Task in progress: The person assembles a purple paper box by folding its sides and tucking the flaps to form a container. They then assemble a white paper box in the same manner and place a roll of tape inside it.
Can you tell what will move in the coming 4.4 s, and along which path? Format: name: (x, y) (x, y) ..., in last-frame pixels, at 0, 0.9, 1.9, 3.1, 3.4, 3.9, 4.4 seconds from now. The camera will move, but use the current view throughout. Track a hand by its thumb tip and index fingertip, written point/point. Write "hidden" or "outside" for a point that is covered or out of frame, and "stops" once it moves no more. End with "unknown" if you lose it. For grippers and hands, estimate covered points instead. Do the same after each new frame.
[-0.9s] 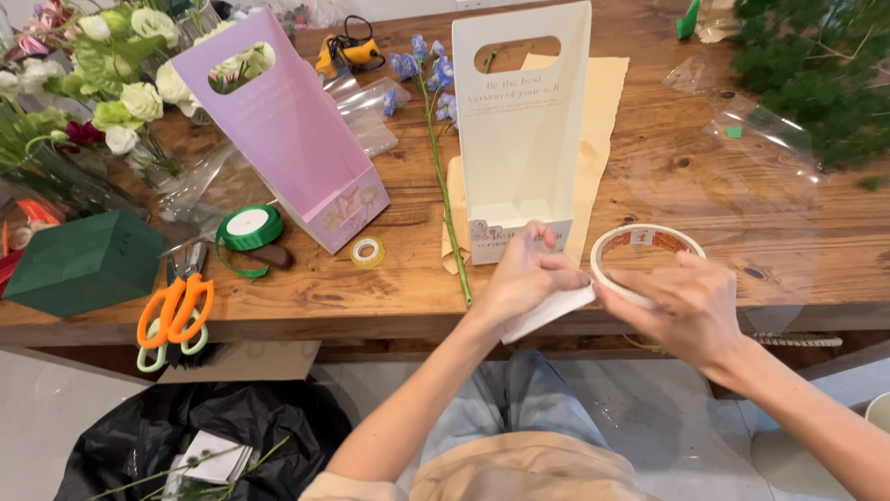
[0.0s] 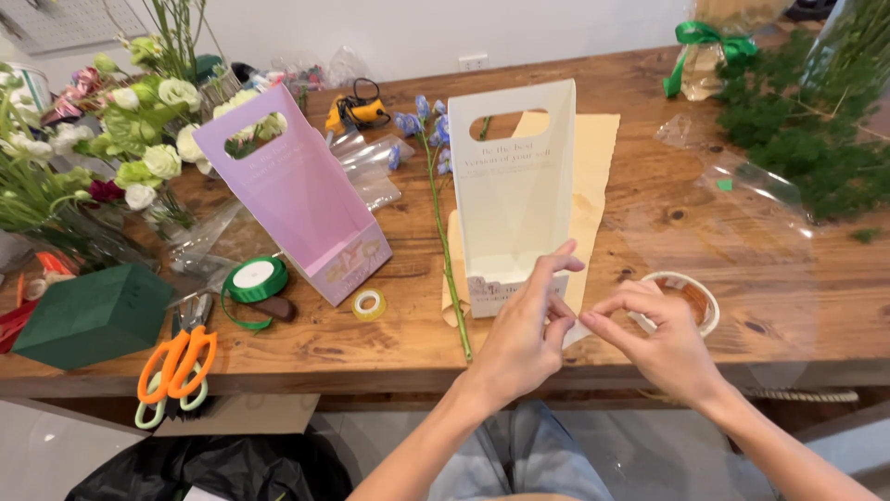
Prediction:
strip of white tape: (574, 331) (597, 223) hidden hidden hidden hidden hidden
left hand: (563, 321)/(576, 265) (579, 215)/(571, 203) (517, 254)/(521, 253) (491, 268)/(491, 275) (518, 271)/(522, 272) (539, 269)/(539, 271) (534, 274)/(537, 275)
right hand: (587, 321)/(584, 321) (624, 226)/(625, 218) (535, 319)/(573, 206) (529, 322)/(564, 215) (532, 326)/(564, 221) stops

